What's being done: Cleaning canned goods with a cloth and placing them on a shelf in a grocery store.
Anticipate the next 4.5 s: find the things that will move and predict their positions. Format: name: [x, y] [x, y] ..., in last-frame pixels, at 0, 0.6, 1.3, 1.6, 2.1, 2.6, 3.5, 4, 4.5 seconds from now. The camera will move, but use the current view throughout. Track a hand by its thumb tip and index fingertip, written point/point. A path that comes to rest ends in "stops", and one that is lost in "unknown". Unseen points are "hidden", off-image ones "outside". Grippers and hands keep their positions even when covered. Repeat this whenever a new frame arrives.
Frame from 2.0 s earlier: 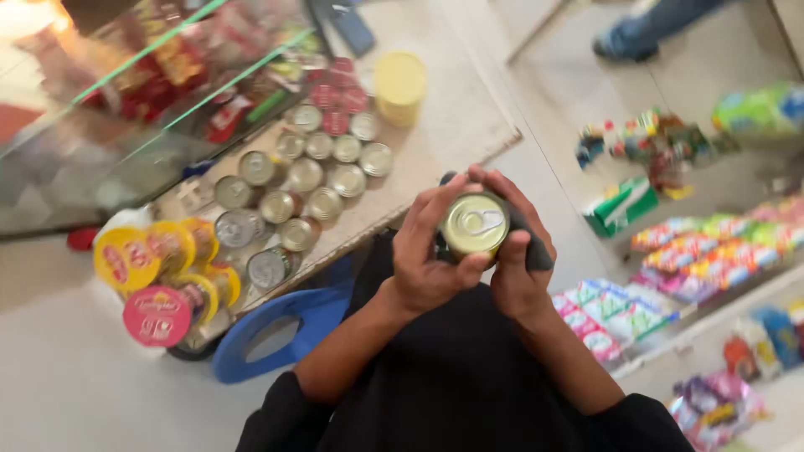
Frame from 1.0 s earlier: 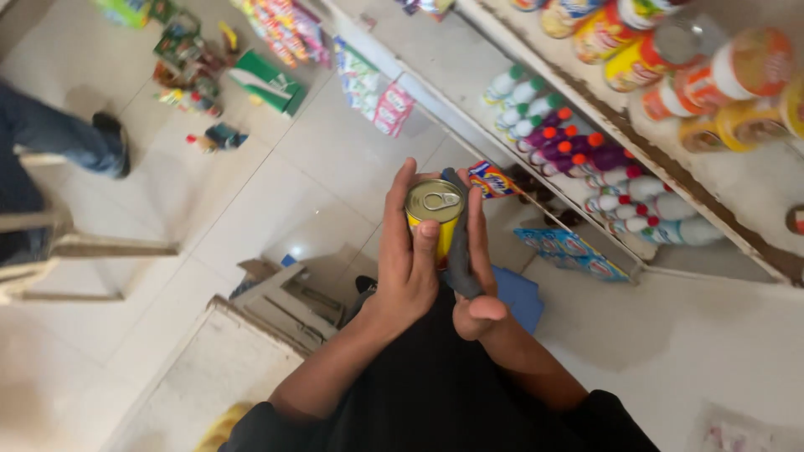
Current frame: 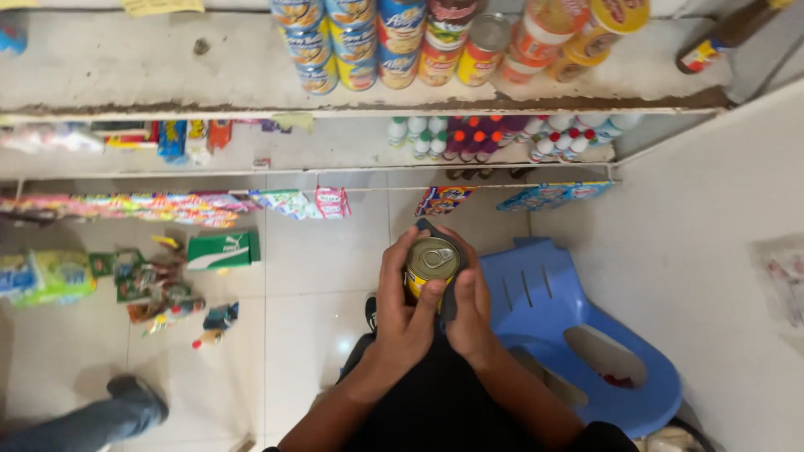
yellow Argentina pull-tab can: [431, 267] [420, 274] [453, 271] [484, 279] [492, 265] [470, 281] [455, 277] [446, 291] [444, 277]
grey and blue cloth: [451, 282] [443, 292] [471, 301] [506, 285] [507, 298] [492, 303] [432, 289] [421, 302] [458, 298]
left hand: [439, 280]/[412, 229] [426, 289]/[408, 237] [469, 292]/[434, 234] [500, 305]/[463, 247] [510, 294]/[474, 228] [474, 320]/[459, 243] [462, 319]/[434, 229] [464, 328]/[439, 252] [443, 306]/[440, 244]
right hand: [464, 274]/[438, 229] [434, 312]/[444, 256] [485, 295]/[463, 255] [526, 280]/[492, 241] [527, 257]/[489, 245] [494, 237]/[481, 241] [480, 240]/[450, 246] [468, 256]/[439, 258] [454, 249]/[449, 232]

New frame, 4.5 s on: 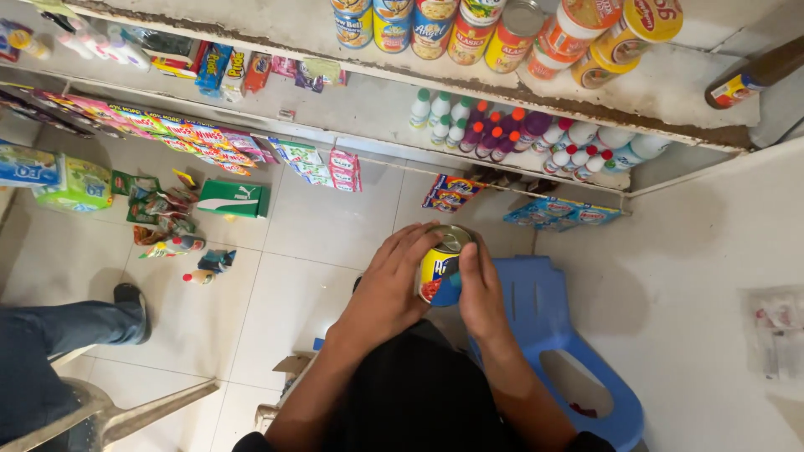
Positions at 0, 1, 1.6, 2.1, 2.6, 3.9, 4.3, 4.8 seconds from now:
yellow Argentina pull-tab can: [442, 266] [436, 270] [445, 275] [409, 273] [413, 255] [397, 262] [434, 266] [473, 250]
grey and blue cloth: [452, 289] [402, 276] [408, 265] [430, 257] [375, 247] [376, 271] [408, 263] [453, 268]
left hand: [435, 294]/[444, 230] [446, 315]/[416, 227] [354, 302]/[412, 220] [378, 231]/[417, 234] [370, 228]/[406, 231] [353, 257]/[392, 230] [395, 270]/[408, 223] [439, 267]/[448, 225]
right hand: [458, 241]/[458, 227] [476, 246]/[438, 253] [461, 266]/[457, 232] [406, 271]/[420, 241] [395, 277]/[434, 236] [397, 287]/[403, 245] [425, 300]/[428, 251] [463, 278]/[483, 233]

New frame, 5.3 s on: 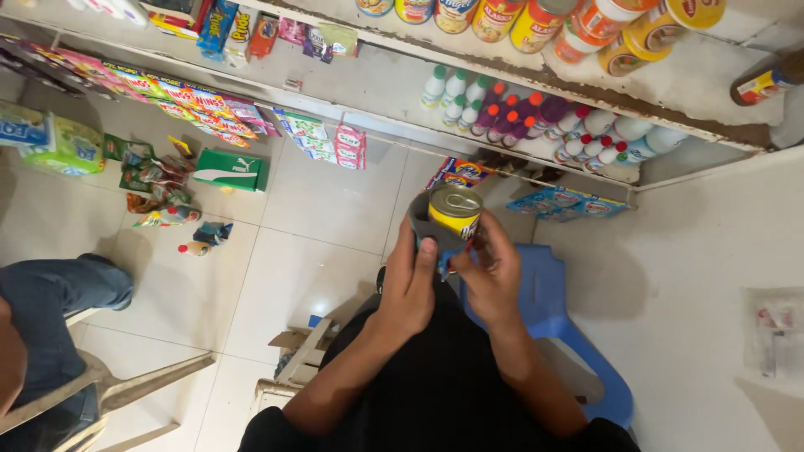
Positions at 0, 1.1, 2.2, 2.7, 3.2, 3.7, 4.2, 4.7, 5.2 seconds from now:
yellow Argentina pull-tab can: [454, 221] [422, 206] [417, 220] [410, 220] [415, 212] [418, 215] [413, 217] [407, 218] [406, 218]
grey and blue cloth: [432, 235] [406, 216] [411, 233] [400, 225] [405, 223] [409, 225] [401, 224] stops
left hand: [431, 241]/[426, 192] [412, 220]/[398, 175] [410, 231]/[385, 179] [399, 228]/[379, 180] [407, 225]/[383, 174] [406, 226]/[388, 177] [400, 223]/[382, 176] [396, 224]/[381, 179] [392, 223]/[379, 180]
right hand: [445, 257]/[467, 209] [409, 247]/[425, 199] [406, 268]/[424, 213] [399, 270]/[415, 213] [406, 256]/[424, 203] [408, 258]/[428, 204] [399, 260]/[421, 203] [391, 261]/[411, 206] [391, 262]/[411, 207]

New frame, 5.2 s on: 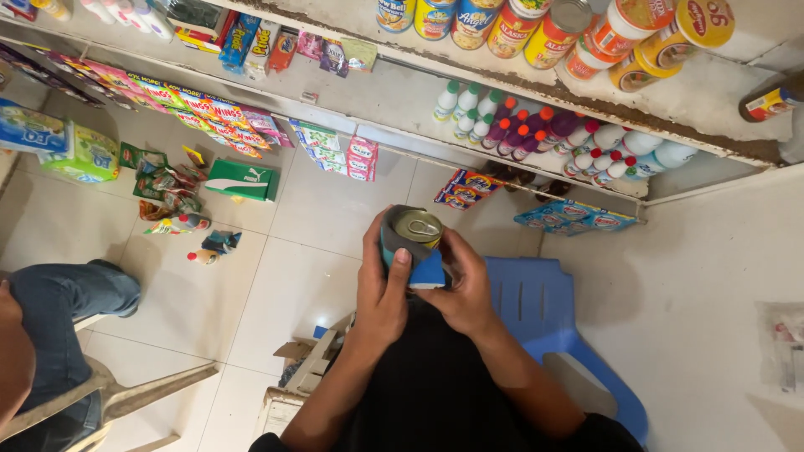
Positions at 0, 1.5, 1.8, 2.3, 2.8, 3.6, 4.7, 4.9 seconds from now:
left hand: [404, 250]/[391, 206] [405, 250]/[393, 206] [410, 251]/[397, 204] [412, 251]/[401, 206] [425, 265]/[396, 207] [426, 263]/[403, 207] [419, 259]/[397, 206] [411, 259]/[393, 208]
right hand: [401, 287]/[422, 232] [403, 281]/[422, 228] [411, 281]/[431, 226] [414, 278]/[437, 223] [408, 282]/[428, 231] [420, 274]/[442, 231] [411, 287]/[431, 242] [401, 294]/[421, 252]

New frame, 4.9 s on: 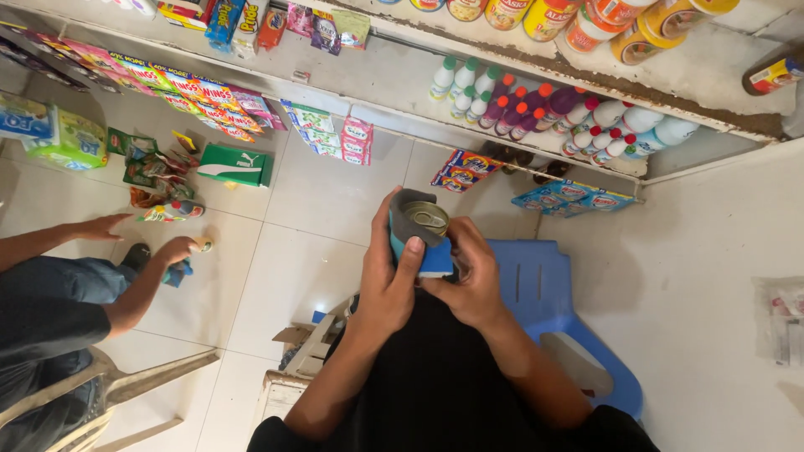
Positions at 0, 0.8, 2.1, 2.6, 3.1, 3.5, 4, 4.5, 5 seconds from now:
left hand: [417, 241]/[397, 189] [410, 230]/[397, 183] [410, 234]/[392, 185] [406, 232]/[390, 185] [408, 234]/[394, 186] [398, 233]/[387, 185] [409, 237]/[392, 190] [407, 235]/[391, 189] [394, 236]/[379, 188]
right hand: [406, 277]/[425, 234] [412, 266]/[431, 224] [406, 264]/[427, 217] [406, 269]/[424, 227] [409, 263]/[430, 215] [402, 273]/[425, 228] [402, 265]/[426, 219] [404, 267]/[425, 212] [397, 276]/[419, 220]

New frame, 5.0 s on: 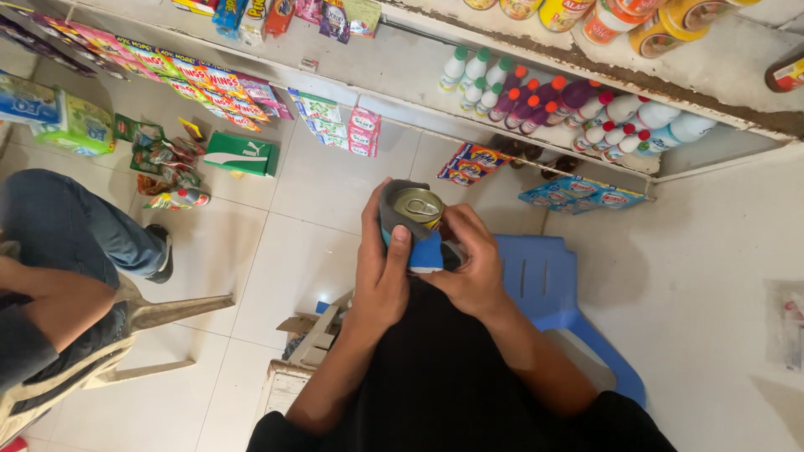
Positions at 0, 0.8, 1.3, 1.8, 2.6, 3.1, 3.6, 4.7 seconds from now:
yellow Argentina pull-tab can: [416, 223] [414, 226] [428, 233] [423, 236] [422, 241] [421, 243] [415, 254] [435, 238]
grey and blue cloth: [406, 231] [402, 236] [414, 239] [408, 241] [407, 244] [404, 246] [398, 256] [403, 230]
left hand: [400, 229]/[385, 180] [425, 236]/[391, 182] [438, 239]/[408, 183] [429, 239]/[399, 182] [432, 246]/[405, 188] [426, 252]/[400, 191] [416, 259]/[396, 199] [404, 248]/[404, 186]
right hand: [403, 269]/[425, 213] [415, 280]/[426, 224] unknown

